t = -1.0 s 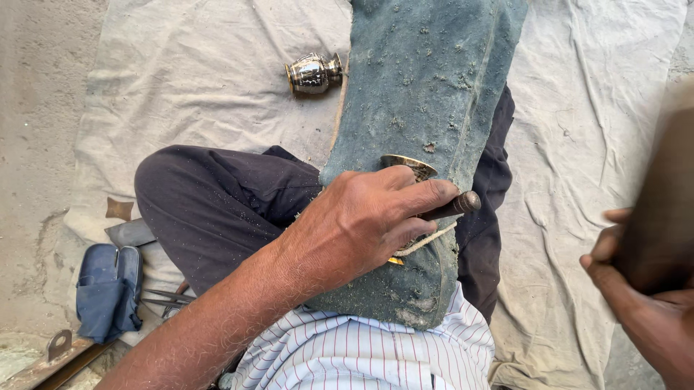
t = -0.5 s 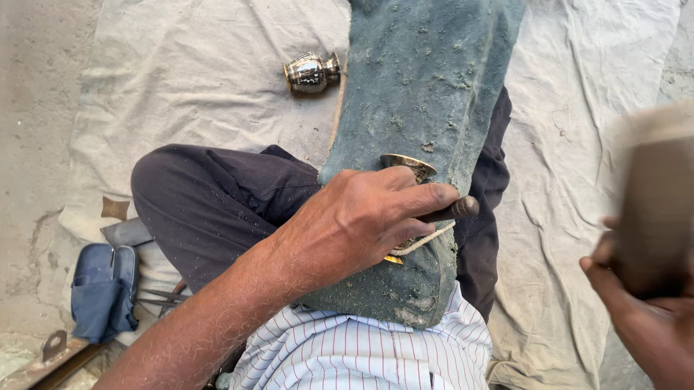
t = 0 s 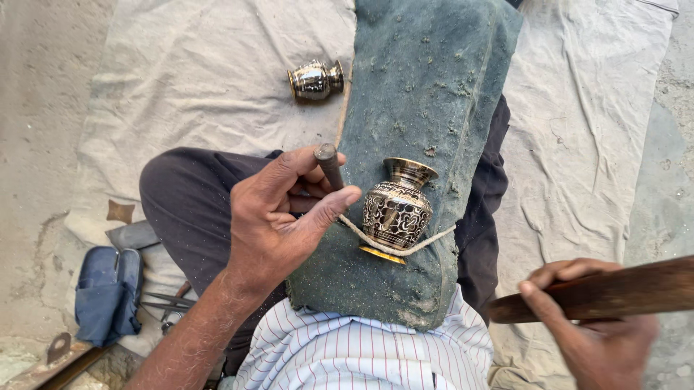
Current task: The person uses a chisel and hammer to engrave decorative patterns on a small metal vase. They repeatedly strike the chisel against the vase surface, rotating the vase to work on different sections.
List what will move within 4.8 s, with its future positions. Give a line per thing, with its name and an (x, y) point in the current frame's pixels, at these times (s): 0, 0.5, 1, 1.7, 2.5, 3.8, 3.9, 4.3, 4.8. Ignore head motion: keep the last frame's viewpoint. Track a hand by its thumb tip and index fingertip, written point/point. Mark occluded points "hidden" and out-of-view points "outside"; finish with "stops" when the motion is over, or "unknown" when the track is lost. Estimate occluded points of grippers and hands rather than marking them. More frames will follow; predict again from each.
dark metal chisel: (335, 180) (436, 209) (444, 219) (229, 202) (403, 171) (457, 202) (454, 203) (462, 209) (464, 214)
wooden mallet stick: (602, 294) (588, 239) (546, 243) (518, 307) (548, 281) (647, 247) (567, 266) (573, 271) (622, 280)
left hand: (360, 202)/(352, 165) (427, 235)/(445, 188) (431, 238)/(460, 199) (230, 213)/(223, 187) (405, 203)/(406, 175) (444, 225)/(475, 186) (444, 225)/(476, 186) (445, 233)/(486, 194) (449, 237)/(498, 197)
right hand: (541, 295)/(567, 283) (529, 276)/(560, 244) (561, 296)/(574, 247) (468, 287)/(489, 282) (467, 287)/(484, 277) (582, 299)/(587, 285) (583, 301)/(590, 286) (604, 285)/(621, 274) (593, 318)/(606, 296)

